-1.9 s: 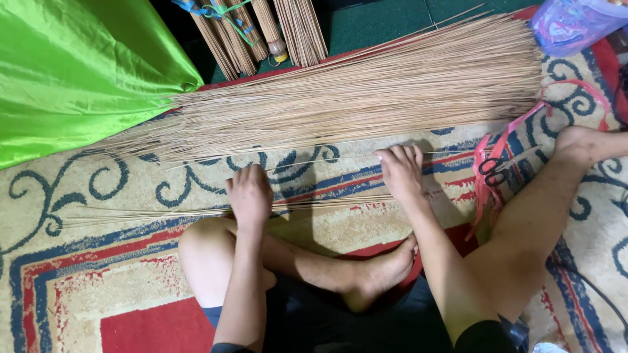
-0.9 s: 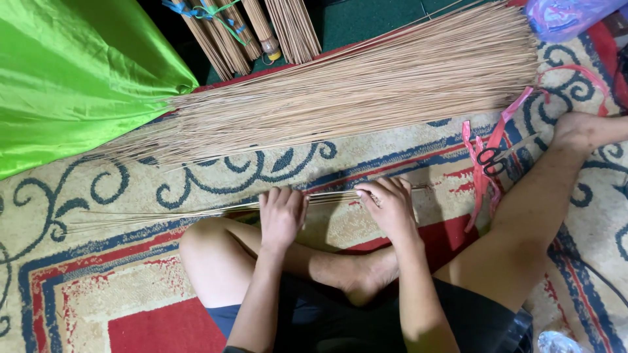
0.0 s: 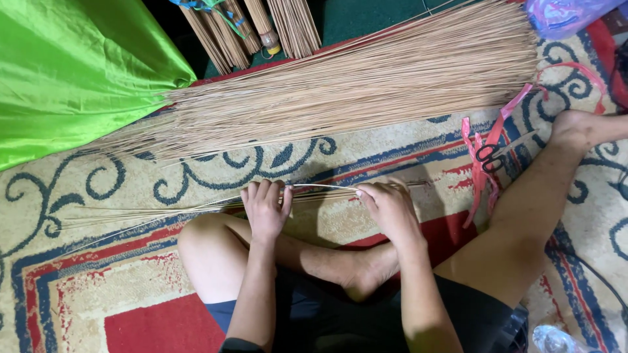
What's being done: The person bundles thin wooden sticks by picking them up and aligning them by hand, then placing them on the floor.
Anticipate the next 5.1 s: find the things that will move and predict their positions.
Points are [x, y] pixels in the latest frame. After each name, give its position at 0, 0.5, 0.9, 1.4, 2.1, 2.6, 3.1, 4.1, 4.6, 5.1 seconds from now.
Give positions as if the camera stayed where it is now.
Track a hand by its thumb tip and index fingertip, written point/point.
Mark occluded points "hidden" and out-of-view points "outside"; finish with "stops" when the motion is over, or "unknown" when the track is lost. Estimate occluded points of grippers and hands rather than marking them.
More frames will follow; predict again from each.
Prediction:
single thin wooden stick: [237, 197] [228, 193] [233, 194] [240, 191] [254, 189] [300, 186] [321, 183] [343, 190] [342, 181] [387, 191]
left hand: [290, 187]/[281, 190] [301, 192]/[291, 192] [302, 190]/[293, 193] [297, 188]/[291, 190] [308, 191]/[300, 194] [294, 190]/[288, 192] [285, 189]/[274, 195] [301, 192]/[291, 195] [289, 189]/[283, 193] [297, 192]/[292, 196]
right hand: [359, 193]/[352, 190] [363, 197]/[365, 202] [367, 194]/[364, 193] [380, 187]/[378, 184] [364, 190]/[363, 189] [375, 185]/[375, 184] [378, 184]/[376, 182] [362, 193]/[361, 192] [366, 186]/[364, 185] [354, 193]/[349, 190]

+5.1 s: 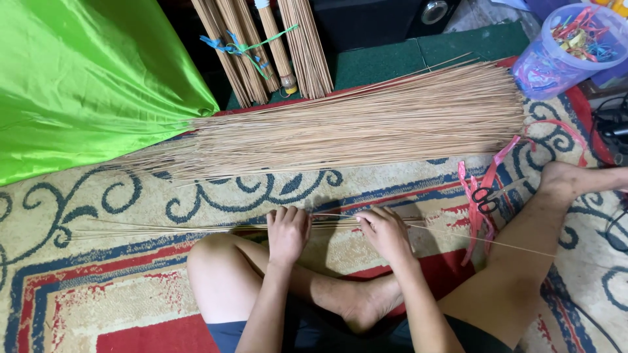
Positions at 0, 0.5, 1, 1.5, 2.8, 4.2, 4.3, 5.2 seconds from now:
single thin wooden stick: [392, 222] [375, 217] [364, 210] [377, 211] [334, 216] [315, 217] [308, 212] [320, 213]
left hand: [308, 217]/[303, 220] [295, 217]/[293, 220] [289, 216]/[284, 218] [295, 215]/[290, 218] [309, 217]/[303, 222] [312, 218]/[306, 221] [299, 214]/[294, 218] [305, 215]/[300, 217]
right hand: [361, 221]/[357, 218] [361, 219]/[359, 218] [372, 217]/[369, 215] [379, 216]/[375, 214] [384, 221]/[383, 217] [372, 222]/[370, 221] [385, 217]/[384, 216] [370, 220]/[371, 218]

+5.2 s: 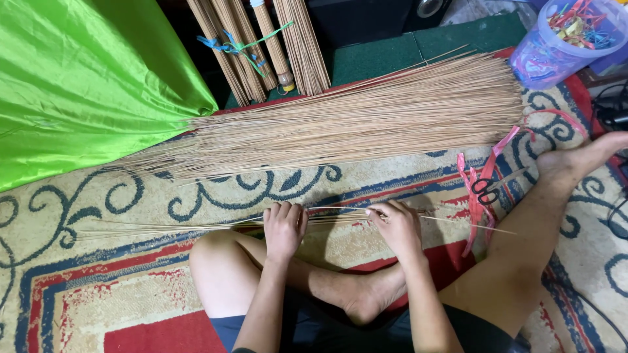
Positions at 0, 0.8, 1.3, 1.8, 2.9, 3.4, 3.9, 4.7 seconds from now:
single thin wooden stick: [319, 207] [358, 201] [360, 200] [353, 212] [350, 203] [393, 210] [336, 203] [306, 205]
left hand: [305, 209]/[299, 212] [299, 207]/[294, 209] [290, 206]/[288, 208] [299, 210]/[297, 208] [301, 209]/[294, 213] [309, 209]/[301, 211] [298, 207]/[293, 212] [303, 208]/[300, 210]
right hand: [369, 213]/[370, 211] [381, 207]/[382, 203] [382, 206]/[383, 203] [359, 217]/[354, 214] [368, 207]/[366, 206] [366, 213]/[361, 209] [372, 207]/[369, 204] [372, 208]/[371, 206]

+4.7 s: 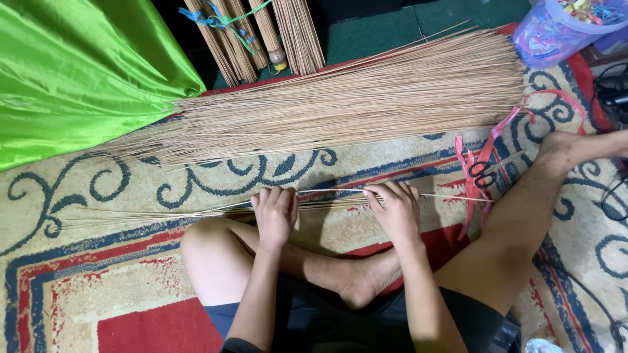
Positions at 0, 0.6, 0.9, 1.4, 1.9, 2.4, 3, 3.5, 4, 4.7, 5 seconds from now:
single thin wooden stick: [299, 191] [273, 193] [268, 196] [248, 197] [246, 197] [250, 195] [266, 195] [310, 183] [340, 185] [366, 183] [368, 176]
left hand: [295, 194]/[293, 196] [290, 192]/[289, 191] [291, 192]/[290, 192] [291, 194]/[286, 194] [301, 195]/[293, 196] [286, 191]/[282, 189] [294, 193]/[292, 192] [280, 191]/[276, 190] [291, 193]/[286, 193] [288, 193]/[284, 195] [279, 190]/[274, 192]
right hand: [367, 194]/[366, 191] [380, 188]/[380, 187] [375, 193]/[374, 191] [383, 191]/[382, 188] [371, 194]/[369, 191] [386, 188]/[380, 184] [366, 193]/[361, 189] [382, 184]/[380, 182] [373, 188]/[370, 186] [376, 189]/[371, 186] [381, 180]/[376, 176]

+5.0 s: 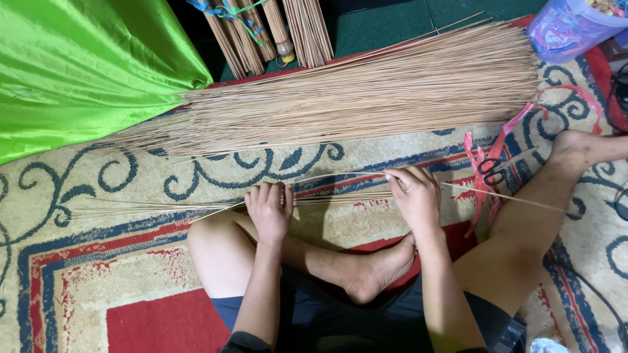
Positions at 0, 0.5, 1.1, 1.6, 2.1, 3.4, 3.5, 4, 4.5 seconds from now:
single thin wooden stick: [378, 174] [401, 175] [392, 175] [375, 182] [329, 183] hidden hidden hidden hidden
left hand: [287, 186]/[283, 188] [300, 191]/[294, 192] [301, 191]/[297, 189] [296, 187]/[291, 190] [292, 187]/[286, 192] [307, 199]/[301, 194] [311, 204]/[304, 194] [317, 211]/[310, 200] [300, 197]/[293, 195]
right hand: [391, 178]/[386, 174] [375, 179]/[370, 175] [365, 182]/[359, 179] [367, 186]/[361, 182] [377, 191]/[371, 188] [386, 198]/[382, 193] [379, 204]/[380, 193] [378, 212]/[382, 206] [413, 197]/[418, 194]

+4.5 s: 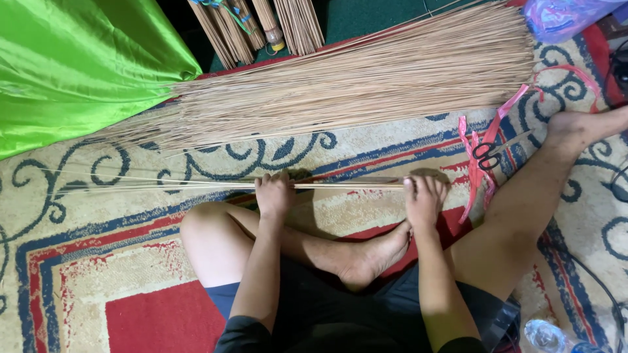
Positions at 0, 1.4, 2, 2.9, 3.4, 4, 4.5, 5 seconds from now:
left hand: [292, 185]/[284, 183] [308, 182]/[289, 185] [307, 182]/[288, 186] [307, 182]/[288, 186] [306, 182]/[288, 187] [306, 181]/[288, 187] [307, 182]/[290, 188] [313, 183]/[297, 184]
right hand: [404, 180]/[409, 178] [430, 175]/[426, 162] [429, 176]/[425, 168] [428, 178]/[429, 165] [423, 180]/[425, 167] [424, 178]/[427, 163] [420, 178]/[420, 165] [438, 167]/[431, 158]

